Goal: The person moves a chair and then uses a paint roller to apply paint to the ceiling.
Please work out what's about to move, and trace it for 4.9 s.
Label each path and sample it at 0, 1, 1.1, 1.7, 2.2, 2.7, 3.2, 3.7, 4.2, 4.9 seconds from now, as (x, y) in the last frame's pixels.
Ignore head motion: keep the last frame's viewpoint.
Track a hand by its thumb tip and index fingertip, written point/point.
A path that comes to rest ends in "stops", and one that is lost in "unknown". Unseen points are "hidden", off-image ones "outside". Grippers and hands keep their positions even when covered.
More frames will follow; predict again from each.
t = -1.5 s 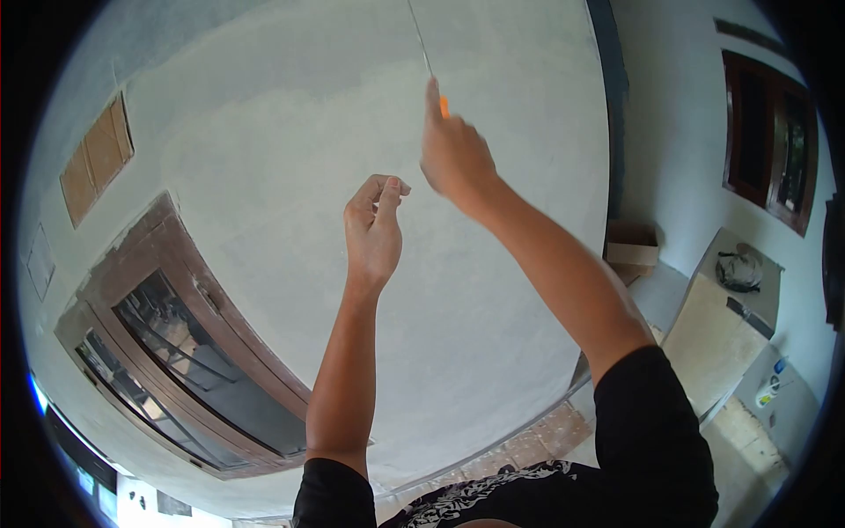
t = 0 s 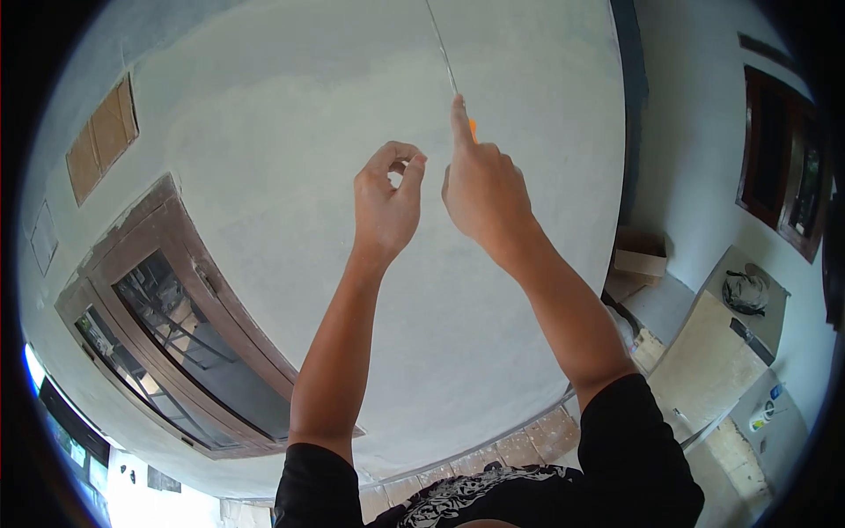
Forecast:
long paint roller with orange handle: (444, 53) outside outside (411, 22) (396, 84) (367, 90) (364, 93) (328, 32) (310, 40) (279, 49)
left hand: (417, 158)/(420, 162) (428, 148)/(426, 148) (431, 151)/(431, 151) (385, 154)/(380, 146) (354, 174)/(352, 168) (338, 183)/(335, 176) (330, 190)/(328, 183) (315, 177)/(315, 168) (303, 190)/(303, 185) (294, 194)/(303, 189)
right hand: (463, 168)/(470, 108) (465, 73)/(469, 20) (456, 55)/(458, 8) (433, 126)/(432, 60) (422, 212)/(418, 154) (396, 211)/(396, 147) (401, 227)/(393, 158) (347, 123)/(343, 60) (341, 138)/(332, 71) (315, 149)/(309, 91)

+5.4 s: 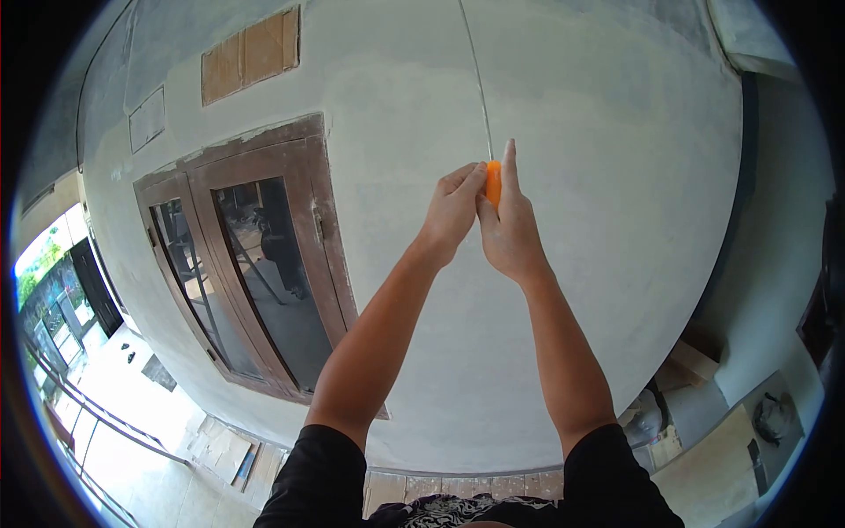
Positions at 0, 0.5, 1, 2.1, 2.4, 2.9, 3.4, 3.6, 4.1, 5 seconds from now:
long paint roller with orange handle: (483, 106) (471, 110) (440, 33) (428, 21) (436, 50) (431, 65) (424, 55) (427, 115) (373, 74) (354, 76)
left hand: (482, 165)/(498, 187) (480, 172)/(494, 193) (450, 71)/(458, 86) (443, 64)/(437, 63) (447, 95)/(434, 74) (448, 116)/(428, 91) (439, 105)/(420, 83) (441, 177)/(429, 147) (386, 131)/(392, 131) (369, 129)/(368, 135)
right hand: (486, 193)/(512, 143) (474, 217)/(487, 168) (440, 106)/(438, 77) (438, 100)/(448, 63) (444, 149)/(454, 107) (438, 153)/(450, 115) (431, 143)/(444, 112) (436, 210)/(457, 173) (377, 199)/(394, 149) (360, 202)/(379, 153)

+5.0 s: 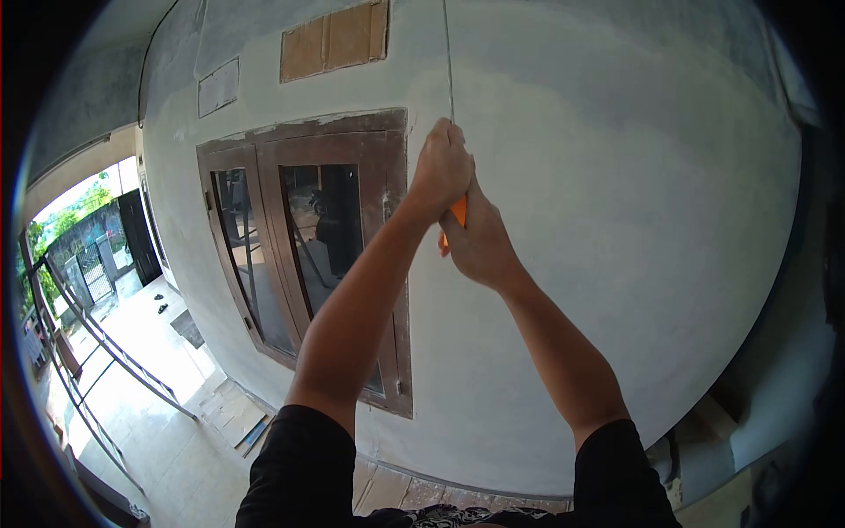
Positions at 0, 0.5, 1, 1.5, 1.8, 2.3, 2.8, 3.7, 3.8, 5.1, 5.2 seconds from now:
long paint roller with orange handle: (450, 79) (452, 118) (462, 117) (466, 133) (461, 93) (483, 113) (531, 172) (713, 191) (724, 137) (725, 150) (720, 180)
left hand: (458, 134)/(456, 140) (458, 169)/(458, 187) (471, 170)/(470, 186) (471, 185)/(474, 207) (466, 143)/(470, 164) (489, 155)/(491, 179) (535, 232)/(533, 252) (695, 244)/(695, 256) (710, 192)/(714, 200) (704, 217)/(706, 212) (700, 260)/(698, 258)
right hand: (443, 206)/(466, 160) (448, 252)/(472, 195) (454, 243)/(480, 193) (462, 261)/(484, 206) (457, 213)/(476, 165) (478, 226)/(495, 185) (525, 284)/(542, 258) (684, 279)/(708, 245) (702, 214)/(722, 178) (706, 245)/(724, 198) (690, 282)/(711, 239)

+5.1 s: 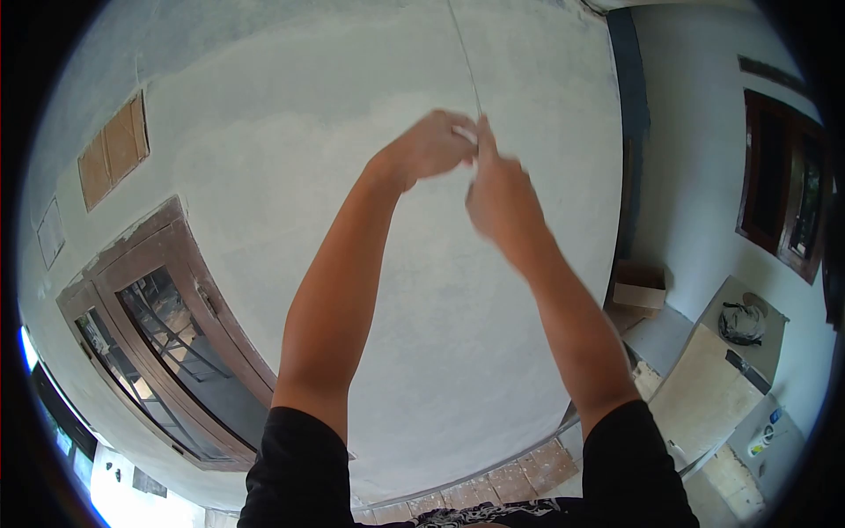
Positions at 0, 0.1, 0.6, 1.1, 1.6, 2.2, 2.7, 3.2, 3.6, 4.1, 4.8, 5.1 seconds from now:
long paint roller with orange handle: (471, 73) (472, 106) (476, 93) (469, 106) (466, 86) (473, 117) (475, 146) (481, 153) (488, 132) (523, 96) (522, 148) (521, 76)
left hand: (470, 152)/(478, 146) (478, 199)/(481, 196) (479, 176)/(485, 172) (470, 178)/(480, 174) (468, 161)/(476, 151) (480, 203)/(485, 195) (481, 234)/(488, 228) (492, 244)/(498, 239) (496, 216)/(501, 212) (519, 167)/(523, 165) (514, 230)/(523, 225) (518, 152)/(520, 141)
right hand: (488, 178)/(490, 121) (486, 224)/(491, 169) (495, 205)/(496, 148) (482, 208)/(486, 159) (476, 177)/(481, 129) (491, 223)/(492, 174) (495, 260)/(496, 211) (497, 259)/(499, 211) (494, 237)/(506, 191) (526, 201)/(533, 152) (522, 248)/(531, 208) (522, 174)/(532, 123)

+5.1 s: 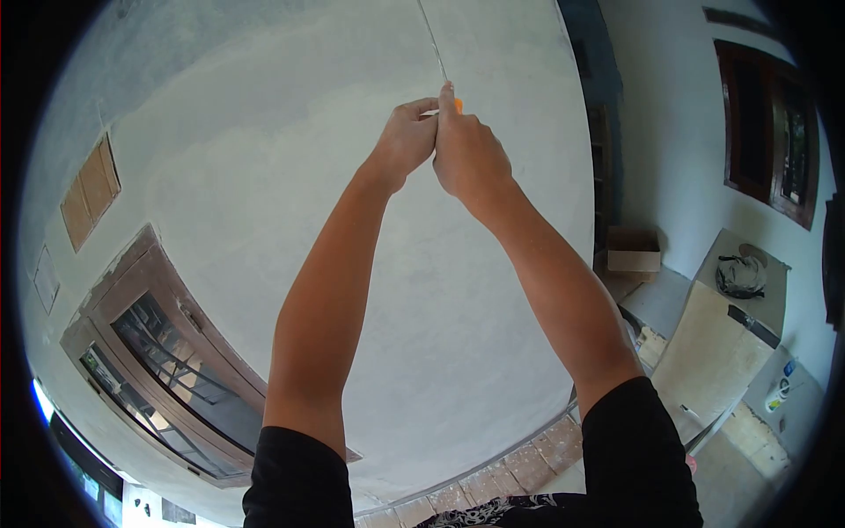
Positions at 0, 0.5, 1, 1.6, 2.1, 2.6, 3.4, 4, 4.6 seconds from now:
long paint roller with orange handle: (436, 48) (426, 37) (426, 48) (413, 57) (405, 36) (416, 20) (445, 65) (451, 84) (469, 119)
left hand: (444, 122)/(450, 112) (440, 105)/(448, 100) (442, 128)/(456, 124) (423, 132)/(436, 127) (413, 103)/(424, 98) (428, 82)/(433, 76) (462, 140)/(467, 137) (460, 160)/(472, 154) (485, 183)/(482, 184)
right hand: (454, 144)/(457, 91) (451, 134)/(453, 82) (454, 148)/(455, 92) (439, 156)/(440, 101) (424, 126)/(426, 72) (433, 102)/(439, 55) (471, 164)/(474, 119) (472, 183)/(475, 136) (482, 205)/(499, 165)

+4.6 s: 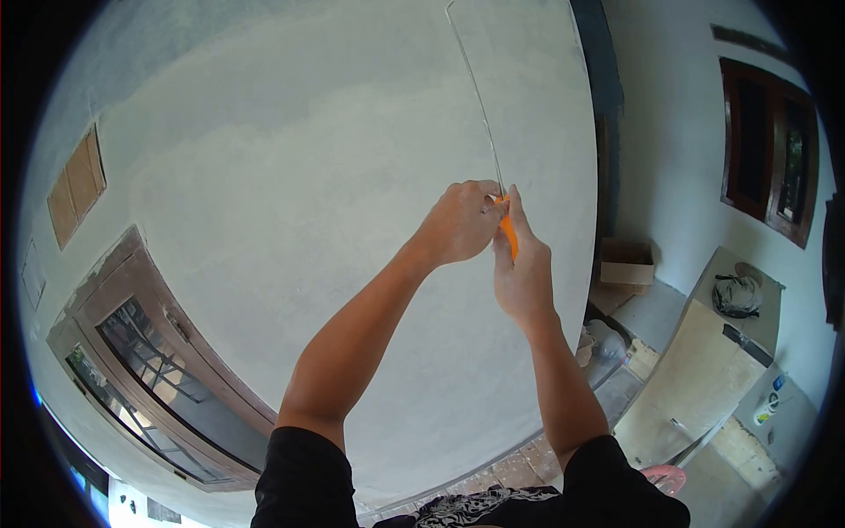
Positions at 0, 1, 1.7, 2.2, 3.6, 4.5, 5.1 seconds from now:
long paint roller with orange handle: (488, 132) (483, 135) (469, 99) (474, 104) (494, 77) (497, 71) (502, 61)
left hand: (503, 202)/(497, 202) (490, 202)/(481, 211) (479, 170)/(472, 180) (487, 167)/(477, 179) (503, 134)/(489, 144) (511, 135)/(495, 155) (519, 118)/(508, 146)
right hand: (498, 226)/(518, 184) (488, 239)/(510, 194) (472, 206)/(500, 161) (483, 203)/(509, 159) (505, 179)/(524, 137) (510, 180)/(526, 133) (509, 158)/(532, 119)

